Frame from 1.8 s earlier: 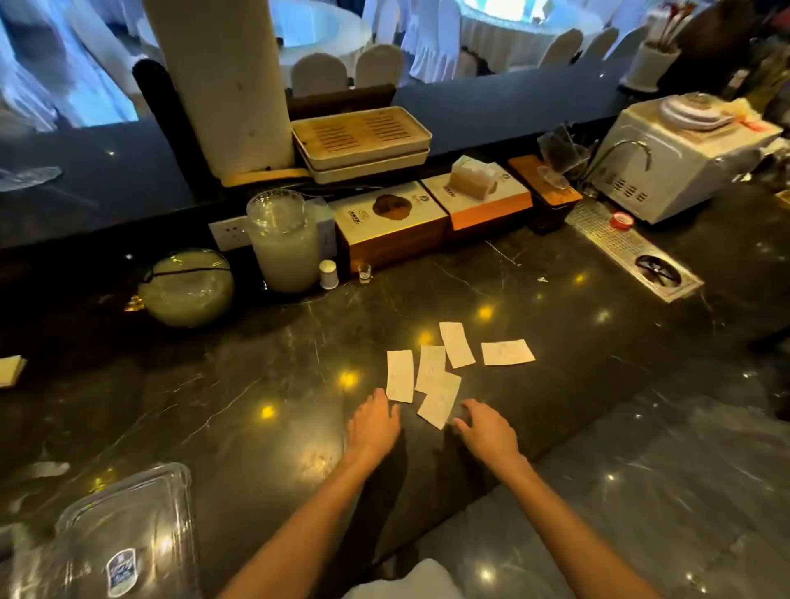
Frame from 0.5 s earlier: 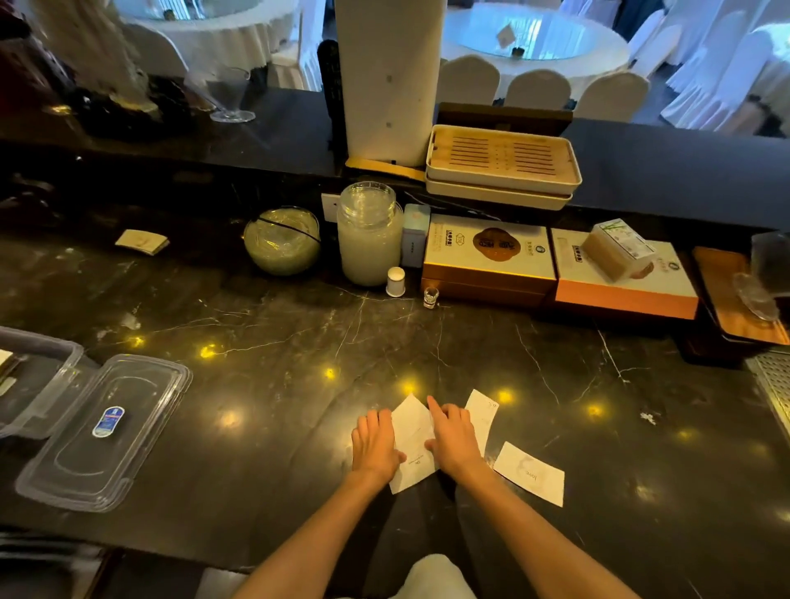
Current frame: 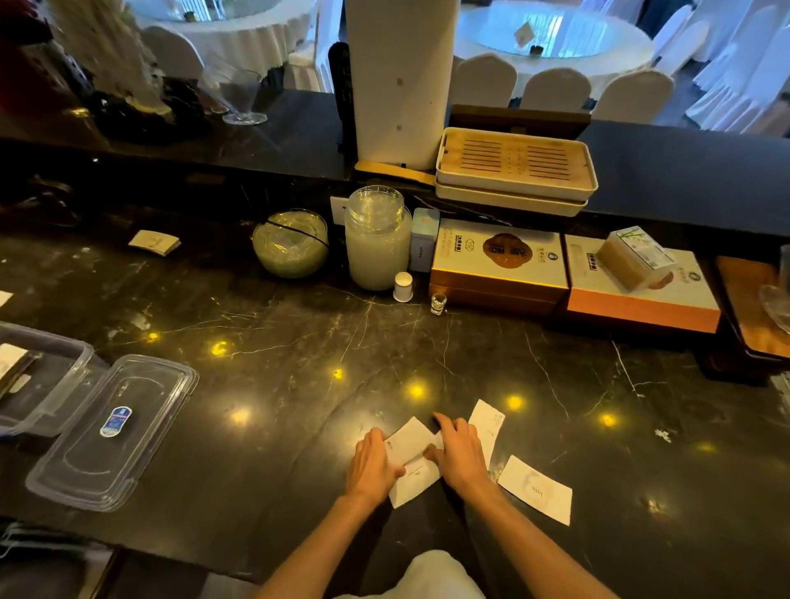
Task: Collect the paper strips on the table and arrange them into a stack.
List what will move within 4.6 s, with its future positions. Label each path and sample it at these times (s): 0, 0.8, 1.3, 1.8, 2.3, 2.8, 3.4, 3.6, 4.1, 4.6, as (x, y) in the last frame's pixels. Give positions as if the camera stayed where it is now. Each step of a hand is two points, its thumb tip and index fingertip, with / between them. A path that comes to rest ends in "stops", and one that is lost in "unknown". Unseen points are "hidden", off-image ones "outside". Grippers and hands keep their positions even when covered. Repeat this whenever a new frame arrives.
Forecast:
bunch of white paper strips: (412, 459) (424, 448) (409, 442) (413, 449) (430, 430) (434, 428) (466, 444) (448, 442) (406, 485) (248, 515)
white paper strip: (485, 430) (485, 430) (485, 430) (485, 430) (480, 432) (460, 430) (465, 440) hidden hidden hidden
white paper strip with round logo: (536, 489) (536, 489) (536, 489) (536, 489) (536, 489) (536, 489) (536, 489) (529, 486) (465, 485) (263, 507)
left hand: (405, 472)/(389, 444) (409, 451)/(412, 426) (400, 455)/(409, 433) (398, 450)/(401, 425) (441, 423)/(437, 417) (441, 424)/(440, 422) (482, 429)/(479, 435) (462, 433)/(451, 414) (417, 447)/(413, 461) (250, 473)/(262, 472)
right hand: (428, 447)/(437, 412) (435, 436)/(424, 425) (420, 454)/(424, 425) (428, 458)/(423, 442) (482, 435)/(484, 447) (472, 436)/(485, 427) (482, 453)/(484, 452) (540, 477)/(539, 462) (466, 494)/(476, 495) (253, 513)/(266, 517)

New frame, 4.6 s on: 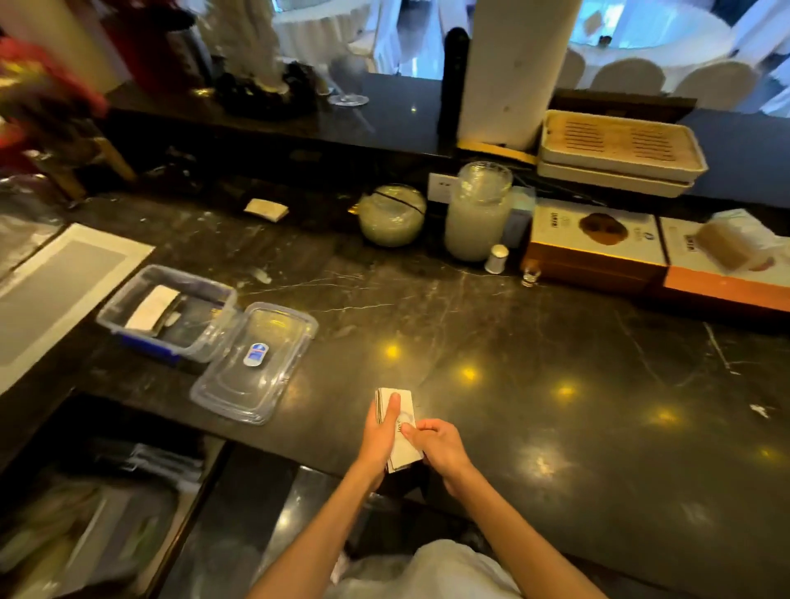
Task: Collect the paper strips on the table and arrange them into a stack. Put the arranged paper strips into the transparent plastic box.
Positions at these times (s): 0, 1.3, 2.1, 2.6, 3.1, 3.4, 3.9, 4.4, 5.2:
bunch of white paper strips: (399, 429) (74, 275) (251, 222) (259, 175) (261, 194) (264, 204) (266, 205) (263, 215) (163, 194)
left hand: (396, 397)/(400, 400) (77, 274)/(63, 245) (244, 226)/(253, 220) (252, 190)/(257, 177) (247, 188)/(248, 181) (266, 202)/(263, 200) (261, 215)/(268, 198) (256, 225)/(262, 210) (184, 203)/(182, 183)
right hand: (401, 429)/(406, 436) (122, 276)/(107, 257) (265, 236)/(266, 224) (259, 177)/(271, 177) (271, 201)/(276, 193) (275, 209)/(280, 201) (275, 219)/(283, 201) (275, 230)/(278, 214) (172, 183)/(186, 160)

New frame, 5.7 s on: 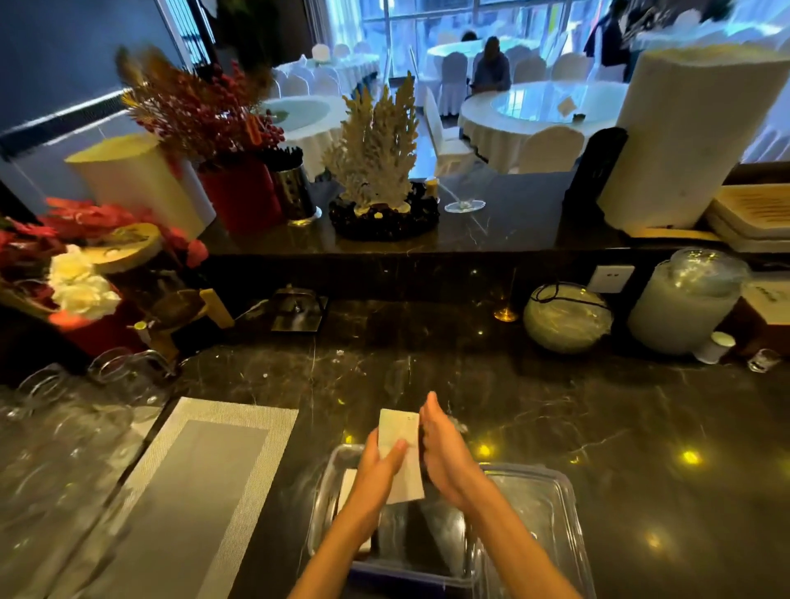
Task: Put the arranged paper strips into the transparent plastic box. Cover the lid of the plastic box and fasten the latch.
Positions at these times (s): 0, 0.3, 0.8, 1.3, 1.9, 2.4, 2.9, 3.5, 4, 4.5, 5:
bunch of white paper strips: (400, 455) (404, 454) (411, 485) (436, 518) (451, 522) stops
left hand: (406, 439)/(393, 425) (414, 438)/(405, 428) (417, 467)/(406, 452) (442, 504)/(431, 497) (459, 512)/(435, 490) (453, 511)/(440, 486) (409, 502)/(403, 483) (399, 511)/(394, 503) (388, 493)/(393, 493) (385, 505)/(390, 502) (398, 508)/(400, 512)
right hand: (425, 397)/(402, 412) (420, 405)/(392, 423) (439, 431)/(425, 431) (467, 508)/(471, 476) stops

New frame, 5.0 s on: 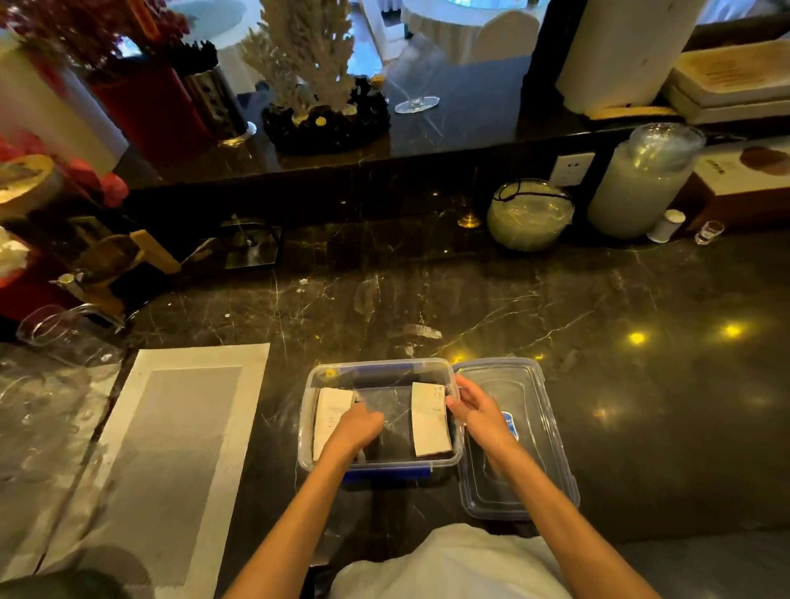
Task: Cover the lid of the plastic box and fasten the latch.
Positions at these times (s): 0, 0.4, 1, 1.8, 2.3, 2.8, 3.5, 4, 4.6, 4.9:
clear plastic lid with blue label: (511, 432) (507, 430) (534, 407) (380, 372) (377, 405) stops
left hand: (381, 413)/(384, 416) (470, 353)/(468, 341) (521, 358)/(512, 326) (315, 366)/(303, 365) (312, 407)/(305, 404) (311, 410)/(308, 407) (311, 417)/(305, 409) (309, 407)/(301, 400) (328, 376)/(308, 354) (371, 374)/(365, 350)
right hand: (448, 397)/(451, 375) (541, 465)/(551, 469) (570, 475)/(600, 453) (442, 358)/(453, 329) (436, 372)/(447, 345) (435, 376)/(452, 346) (438, 380)/(453, 351) (439, 378)/(450, 353) (437, 366)/(445, 351) (436, 366)/(447, 349)

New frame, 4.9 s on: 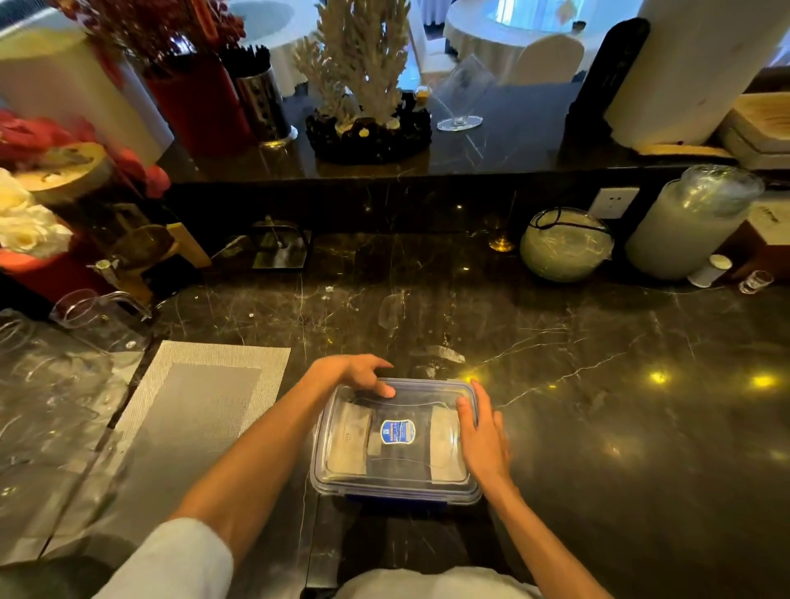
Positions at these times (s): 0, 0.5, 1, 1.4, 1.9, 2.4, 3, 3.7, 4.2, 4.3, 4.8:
bunch of white paper strips: (447, 443) (447, 443) (447, 443) (447, 443) (447, 443) (447, 443) (447, 443) (447, 443) (447, 443) (444, 448) (463, 429)
thick stack of paper strips: (349, 438) (349, 438) (349, 438) (349, 438) (349, 438) (349, 438) (349, 438) (349, 438) (349, 438) (349, 440) (368, 426)
clear plastic lid with blue label: (397, 433) (397, 435) (399, 436) (400, 436) (400, 435) (400, 435) (398, 435) (397, 434) (395, 435) (397, 434) (417, 417)
clear plastic box with blue latches: (397, 442) (397, 443) (399, 446) (401, 448) (401, 446) (401, 445) (399, 445) (398, 442) (395, 445) (396, 443) (416, 426)
left hand: (394, 395)/(388, 368) (392, 392)/(399, 374) (404, 402)/(404, 372) (418, 432)/(406, 371) (418, 430)/(405, 371) (418, 431)/(405, 371) (414, 427)/(405, 371) (409, 427)/(403, 371) (329, 433)/(309, 406) (336, 448)/(319, 420) (359, 433)/(334, 401)
right hand: (464, 397)/(475, 379) (465, 397)/(475, 380) (465, 464)/(474, 472) (437, 483)/(430, 511) (441, 472)/(406, 518) (436, 477)/(408, 509) (374, 510)/(383, 464) (382, 506)/(386, 455) (454, 445)/(476, 400) (463, 443)/(485, 403) (477, 439)/(490, 398)

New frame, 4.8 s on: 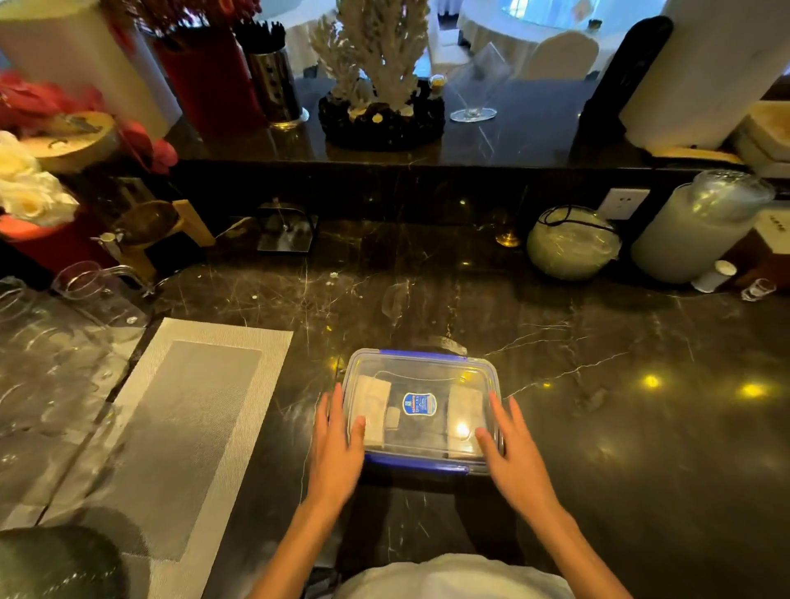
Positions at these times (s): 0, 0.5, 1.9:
bunch of white paper strips: (465, 419) (461, 376) (461, 218)
thick stack of paper strips: (369, 411) (370, 369) (398, 214)
clear plastic lid with blue label: (420, 405) (418, 374) (432, 217)
clear plastic box with blue latches: (418, 414) (416, 381) (431, 224)
left hand: (361, 417)/(338, 385) (408, 435)/(387, 382) (418, 251)/(410, 220)
right hand: (479, 429)/(493, 389) (442, 424)/(458, 383) (447, 244)/(458, 220)

